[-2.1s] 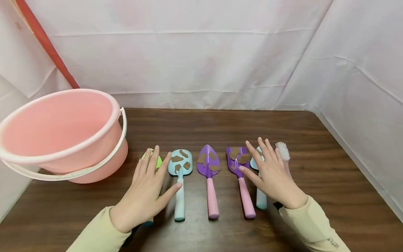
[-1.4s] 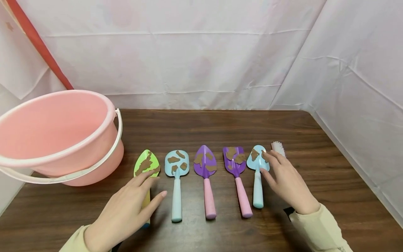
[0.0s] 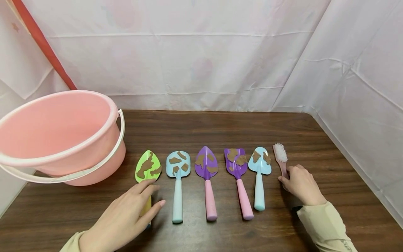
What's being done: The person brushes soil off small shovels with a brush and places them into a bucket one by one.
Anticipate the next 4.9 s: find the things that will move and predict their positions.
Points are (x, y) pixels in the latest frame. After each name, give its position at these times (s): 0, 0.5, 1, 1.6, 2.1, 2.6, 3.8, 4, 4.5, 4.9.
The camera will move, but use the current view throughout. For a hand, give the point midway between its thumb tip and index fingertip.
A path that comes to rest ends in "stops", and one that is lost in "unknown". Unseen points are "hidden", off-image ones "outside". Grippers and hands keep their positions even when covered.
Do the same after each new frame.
pink scrubbing brush: (283, 163) (283, 163) (290, 161) (293, 161) (294, 158) (293, 152) (290, 148) (287, 148) (279, 148) (268, 148)
green shovel with yellow handle: (148, 178) (148, 178) (148, 178) (148, 178) (148, 178) (148, 178) (145, 183) (144, 184) (141, 184) (145, 178)
left hand: (156, 197) (154, 196) (153, 197) (145, 199) (140, 201) (140, 204) (137, 202) (137, 202) (134, 201) (137, 195)
right hand: (280, 180) (283, 180) (291, 177) (295, 175) (294, 168) (294, 166) (289, 162) (287, 163) (280, 164) (270, 164)

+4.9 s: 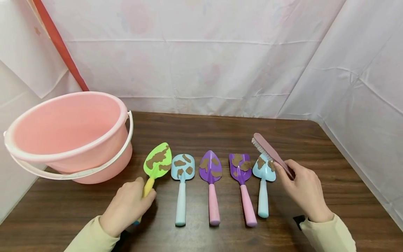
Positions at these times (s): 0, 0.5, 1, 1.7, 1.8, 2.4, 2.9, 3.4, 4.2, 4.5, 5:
pink scrubbing brush: (272, 153) (264, 154) (247, 160) (233, 171) (229, 173) (217, 186) (217, 184) (219, 181) (224, 175) (240, 157) (233, 166)
green shovel with yellow handle: (153, 176) (158, 177) (173, 178) (184, 183) (187, 184) (191, 190) (196, 191) (196, 190) (196, 189) (194, 189) (192, 188)
left hand: (142, 195) (149, 195) (165, 196) (179, 202) (180, 202) (186, 206) (188, 209) (188, 209) (189, 208) (186, 209) (185, 207)
right hand: (274, 170) (267, 169) (255, 173) (241, 184) (238, 188) (225, 198) (223, 195) (224, 192) (229, 187) (246, 173) (240, 180)

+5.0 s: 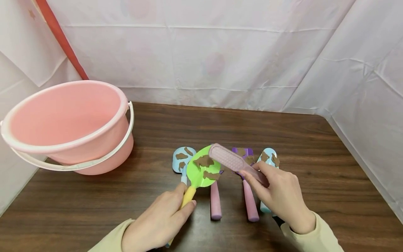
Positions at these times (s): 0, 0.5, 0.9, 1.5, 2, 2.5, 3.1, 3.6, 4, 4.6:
pink scrubbing brush: (236, 163) (225, 185) (229, 176) (235, 165) (240, 158) (219, 185) (223, 176) (242, 155) (230, 167) (226, 174)
right hand: (244, 177) (236, 196) (237, 187) (241, 177) (249, 173) (230, 195) (230, 189) (246, 169) (236, 181) (232, 187)

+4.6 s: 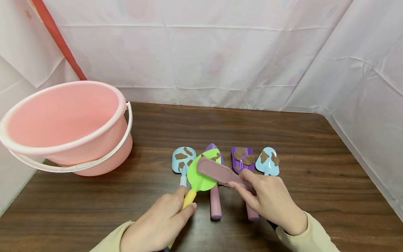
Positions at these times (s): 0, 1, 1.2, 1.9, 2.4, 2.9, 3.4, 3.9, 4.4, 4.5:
pink scrubbing brush: (226, 175) (244, 155) (250, 152) (229, 173) (245, 154) (243, 159) (227, 190) (236, 165) (242, 157) (242, 156)
right hand: (232, 188) (250, 171) (258, 169) (237, 185) (251, 170) (250, 172) (229, 196) (238, 179) (243, 174) (243, 173)

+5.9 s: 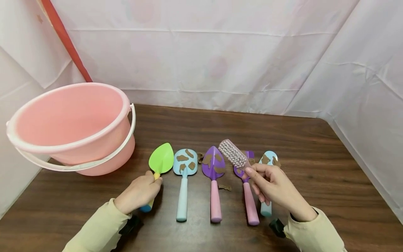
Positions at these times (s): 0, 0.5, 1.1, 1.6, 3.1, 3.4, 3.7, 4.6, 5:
green shovel with yellow handle: (157, 172) (158, 173) (159, 174) (159, 174) (152, 161) (142, 149) (110, 130) hidden hidden
left hand: (152, 183) (150, 181) (150, 184) (149, 182) (143, 173) (132, 160) (101, 145) unknown

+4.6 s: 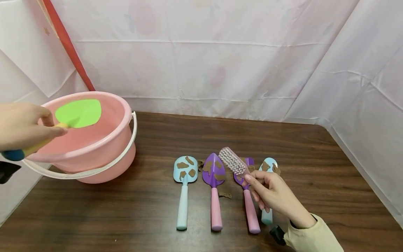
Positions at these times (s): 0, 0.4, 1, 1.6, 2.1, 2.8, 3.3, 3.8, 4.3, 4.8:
green shovel with yellow handle: hidden hidden (89, 141) (63, 149) (67, 148) stops

